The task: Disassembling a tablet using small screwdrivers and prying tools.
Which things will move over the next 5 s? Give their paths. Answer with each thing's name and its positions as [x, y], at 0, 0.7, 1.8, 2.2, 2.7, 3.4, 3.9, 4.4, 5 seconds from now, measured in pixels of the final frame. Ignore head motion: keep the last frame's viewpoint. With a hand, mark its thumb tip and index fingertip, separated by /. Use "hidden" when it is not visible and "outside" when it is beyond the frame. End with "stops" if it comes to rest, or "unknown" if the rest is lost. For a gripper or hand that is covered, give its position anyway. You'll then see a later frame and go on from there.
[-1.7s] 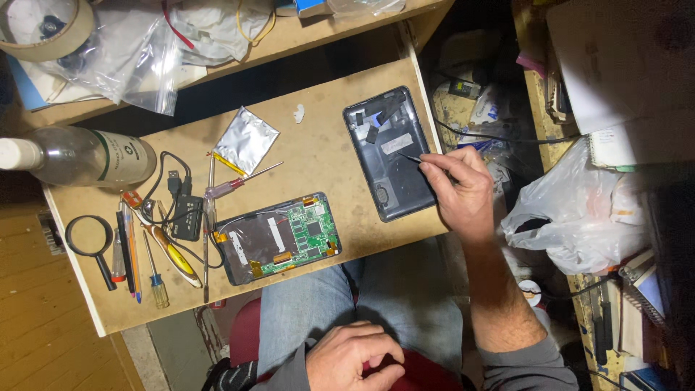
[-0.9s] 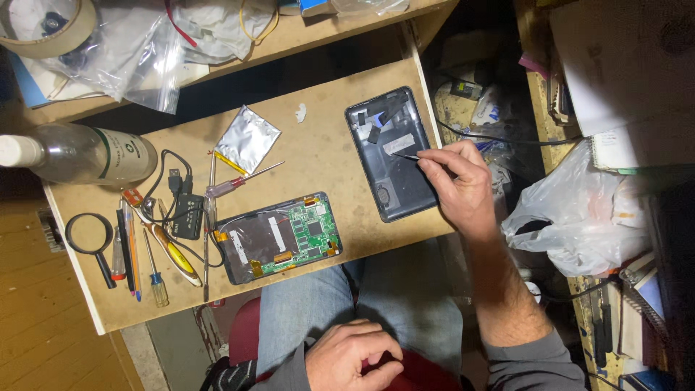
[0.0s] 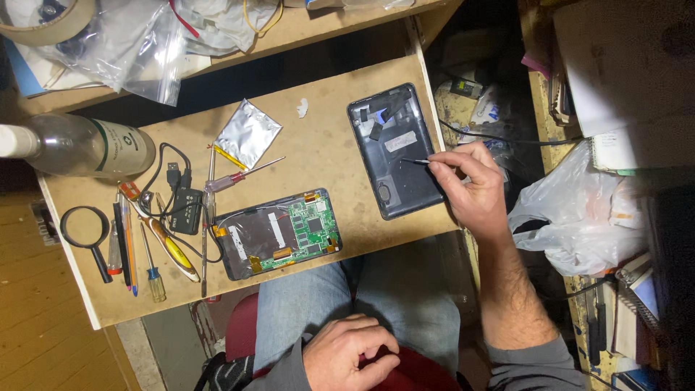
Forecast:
thin metal precision screwdriver: [418, 162] [420, 166] [347, 225] [347, 214] [355, 214] stops
opened tablet screen assembly: [277, 234] [277, 234] [277, 234] [277, 234] [286, 232] [292, 237] [292, 242] [288, 255] [280, 260]
left hand: [400, 359]/[394, 355] [400, 360]/[395, 358] [325, 351]/[329, 341] [284, 296]/[277, 270] [298, 226]/[294, 208] [301, 226]/[299, 216] [302, 222]/[293, 212] [300, 214]/[302, 211] [293, 207]/[300, 203]
right hand: [434, 164]/[432, 157] [435, 171]/[434, 163] [354, 238]/[352, 233] [349, 227]/[353, 221] [326, 264]/[337, 243] [322, 269]/[342, 237] [319, 271]/[342, 234] [322, 272]/[338, 235] [322, 272]/[335, 237]

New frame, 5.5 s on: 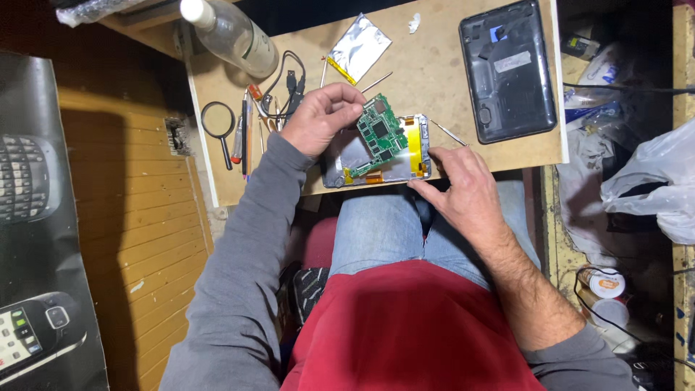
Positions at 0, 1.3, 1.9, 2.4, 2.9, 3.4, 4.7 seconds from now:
green circuit board: [380, 130] [387, 114] [415, 83] [415, 79] [424, 60] [419, 56] [415, 65]
left hand: [366, 107]/[370, 99] [355, 118]/[353, 111] [339, 104]/[352, 87] [362, 123]/[372, 105] [336, 115]/[347, 103] [336, 133]/[339, 127] [341, 167]/[339, 157]
right hand: [410, 183]/[429, 151] [420, 138]/[418, 131] [446, 100]/[448, 97] [441, 94]/[445, 93] [449, 81]/[450, 82] [440, 76]/[442, 75] [347, 136]/[335, 132]

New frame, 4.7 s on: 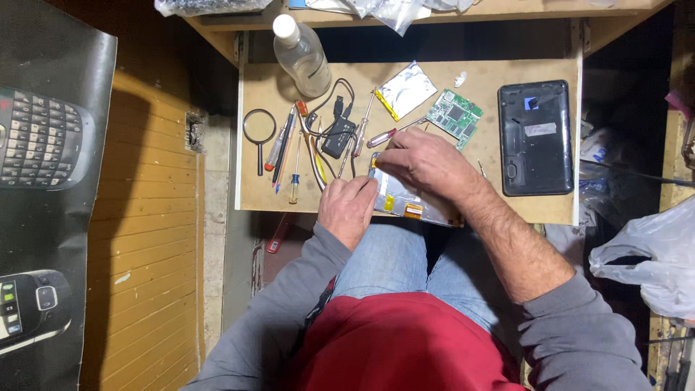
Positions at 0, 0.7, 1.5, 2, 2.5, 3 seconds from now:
green circuit board: [455, 115] [455, 115] [455, 115] [455, 115] [455, 115] [470, 120]
opened tablet screen assembly: [415, 198] [412, 202] [412, 202] [413, 194] [419, 192] [434, 192]
small antenna with thin wire: [375, 162] [375, 160] [375, 158] [377, 151] [415, 151] [435, 161]
left hand: [376, 193]/[377, 183] [377, 197]/[380, 183] [373, 201]/[379, 182] [374, 201]/[380, 181] [391, 156]/[393, 146] [448, 125]/[475, 94]
right hand: [390, 166]/[379, 160] [382, 175]/[380, 166] [374, 164]/[379, 158] [381, 146]/[382, 144] [422, 145]/[419, 143] [449, 162]/[447, 152]

